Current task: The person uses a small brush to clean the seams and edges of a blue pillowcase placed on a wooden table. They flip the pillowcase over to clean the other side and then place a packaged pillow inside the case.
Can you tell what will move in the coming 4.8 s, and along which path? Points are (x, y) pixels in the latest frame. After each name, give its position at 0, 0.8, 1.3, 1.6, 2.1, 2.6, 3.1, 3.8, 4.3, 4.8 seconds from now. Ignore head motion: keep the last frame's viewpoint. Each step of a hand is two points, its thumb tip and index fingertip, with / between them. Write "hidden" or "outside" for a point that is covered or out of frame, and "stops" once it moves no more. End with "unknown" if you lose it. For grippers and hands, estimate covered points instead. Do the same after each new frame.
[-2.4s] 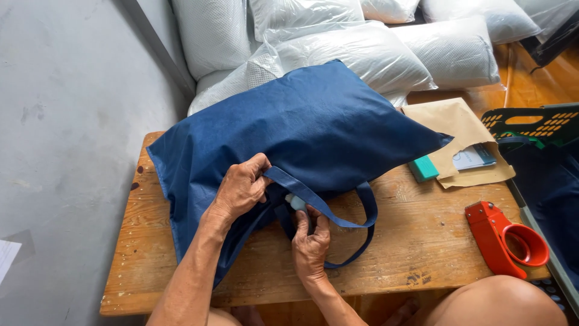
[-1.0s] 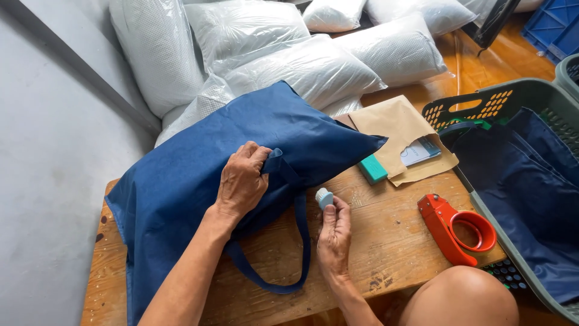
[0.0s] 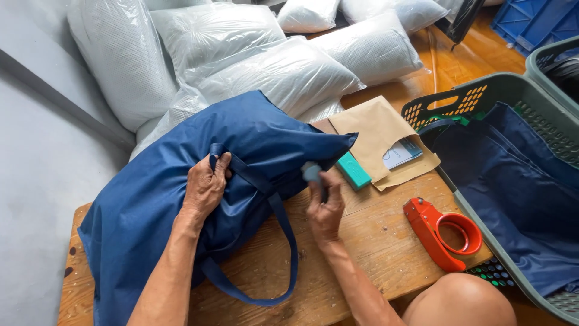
small light blue brush: (314, 177) (358, 150) (351, 152) (391, 129) (357, 153) (285, 192) (282, 193) (233, 239) outside (331, 145)
left hand: (225, 151)/(228, 171) (224, 153)/(230, 177) (223, 153)/(229, 176) (225, 153)/(230, 177) (225, 152)/(231, 176) (224, 151)/(230, 175) (223, 151)/(231, 174) (223, 152)/(224, 172) (225, 156)/(228, 173) (231, 247)/(194, 223)
right hand: (312, 181)/(319, 172) (366, 142)/(357, 138) (353, 149)/(347, 136) (397, 121)/(398, 122) (359, 153)/(363, 145) (287, 195)/(290, 182) (283, 195)/(286, 183) (232, 244)/(231, 230) outside/(201, 319) (319, 157)/(330, 141)

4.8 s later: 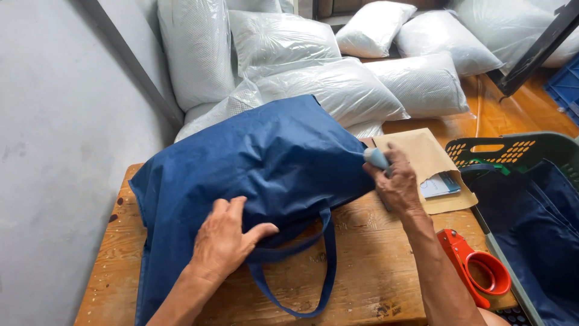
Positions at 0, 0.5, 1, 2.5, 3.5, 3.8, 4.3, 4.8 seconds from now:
navy blue pillow bag with handles and clear front: (249, 186) (239, 179) (247, 193) (247, 196) stops
small light blue brush: (378, 160) (267, 269) (396, 239) outside outside outside outside outside
left hand: (275, 228)/(245, 199) (174, 196)/(168, 165) (210, 286)/(192, 281) outside outside outside outside outside
right hand: (365, 168)/(378, 157) (280, 276)/(278, 268) (385, 227)/(384, 235) outside/(242, 324) outside outside outside/(264, 325) outside

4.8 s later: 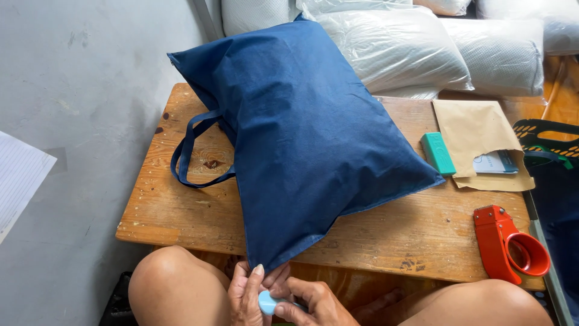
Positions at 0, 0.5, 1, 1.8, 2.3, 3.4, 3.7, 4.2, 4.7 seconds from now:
navy blue pillow bag with handles and clear front: (296, 134) (298, 136) (294, 137) (291, 138) (292, 140) (291, 145) stops
small light blue brush: (271, 303) (300, 258) (319, 241) (298, 250) (303, 244) (325, 236) (302, 249) (335, 236) (323, 245)
left hand: (258, 268)/(261, 268) (283, 251)/(290, 245) (272, 254)/(273, 235) (278, 251)/(287, 245) (291, 241)/(313, 238) (288, 237)/(296, 227) (283, 236)/(294, 240) (308, 226)/(315, 221) (301, 228)/(315, 232)
right hand: (275, 308)/(270, 302) (303, 266)/(304, 255) (318, 246)/(320, 240) (301, 256)/(300, 247) (304, 252)/(305, 239) (325, 242)/(327, 233) (301, 256)/(302, 247) (333, 242)/(335, 234) (321, 250)/(322, 242)

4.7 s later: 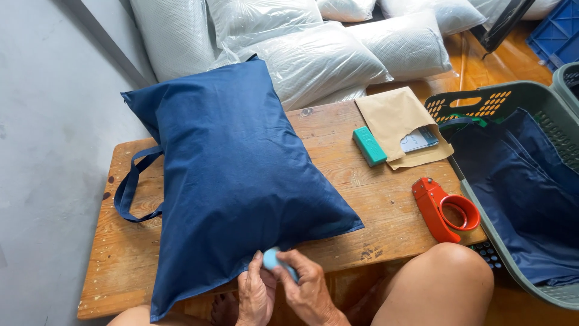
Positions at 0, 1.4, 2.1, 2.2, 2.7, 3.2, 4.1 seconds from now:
small light blue brush: (277, 262) (318, 249) (318, 250) (344, 235) (363, 234) (360, 234) (357, 241)
left hand: (258, 252)/(274, 251) (275, 246)/(296, 247) (300, 236)/(313, 244) (302, 236)/(319, 236) (301, 234)/(318, 231) (327, 230)/(344, 229) (345, 225)/(349, 232)
right hand: (275, 267)/(276, 259) (319, 255)/(316, 248) (319, 256)/(318, 247) (345, 241)/(347, 233) (364, 240)/(368, 232) (360, 242)/(364, 234) (359, 245)/(358, 240)

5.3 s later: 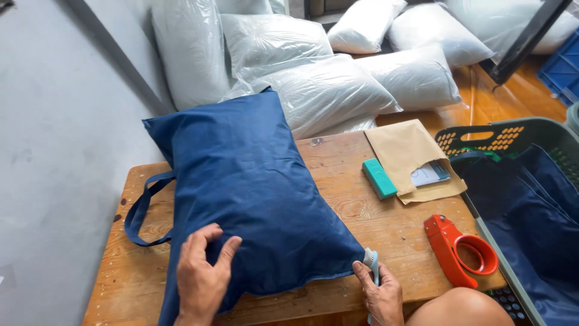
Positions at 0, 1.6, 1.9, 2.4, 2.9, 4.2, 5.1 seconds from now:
navy blue pillow bag with handles and clear front: (246, 199) (241, 203) (246, 177) stops
small light blue brush: (373, 269) (307, 273) (322, 222) (334, 217) (232, 314) (242, 305) (251, 300)
left hand: (242, 245)/(224, 230) (238, 277)/(244, 260) (262, 257)/(261, 249) (209, 289)/(224, 283) (219, 311)/(227, 305) (223, 309)/(228, 297) (223, 311)/(235, 301)
right hand: (357, 263)/(361, 264) (320, 278)/(314, 237) (329, 233)/(328, 197) (338, 230)/(339, 201) (236, 324)/(229, 310) (245, 315)/(240, 296) (251, 311)/(250, 292)

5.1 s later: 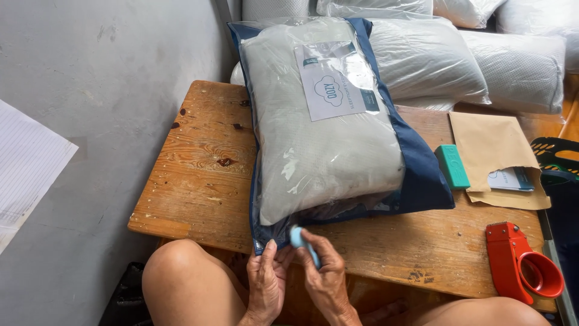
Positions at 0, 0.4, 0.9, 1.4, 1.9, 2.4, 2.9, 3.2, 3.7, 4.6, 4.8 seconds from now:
navy blue pillow bag with handles and clear front: (326, 124) (325, 125) (324, 125) (324, 129) (322, 132) (320, 136) (318, 137) (317, 137) stops
small light blue brush: (301, 241) (326, 232) (301, 241) (302, 240) (293, 247) (303, 244) (304, 245) (323, 238) (318, 259) (349, 236) (338, 246)
left hand: (270, 242)/(281, 237) (274, 241)/(288, 230) (280, 239)/(295, 237) (281, 231)/(296, 234) (276, 233)/(290, 241) (288, 230)/(300, 236) (285, 233)/(300, 239) (285, 232)/(307, 234) (281, 230)/(307, 236) (305, 228)/(321, 238) (302, 228)/(319, 235)
right hand: (300, 251)/(301, 234) (321, 240)/(323, 223) (303, 248)/(303, 232) (304, 248)/(304, 232) (296, 254)/(297, 237) (303, 250)/(304, 234) (308, 250)/(307, 235) (321, 249)/(320, 234) (321, 264)/(316, 248) (341, 248)/(341, 230) (338, 254)/(338, 235)

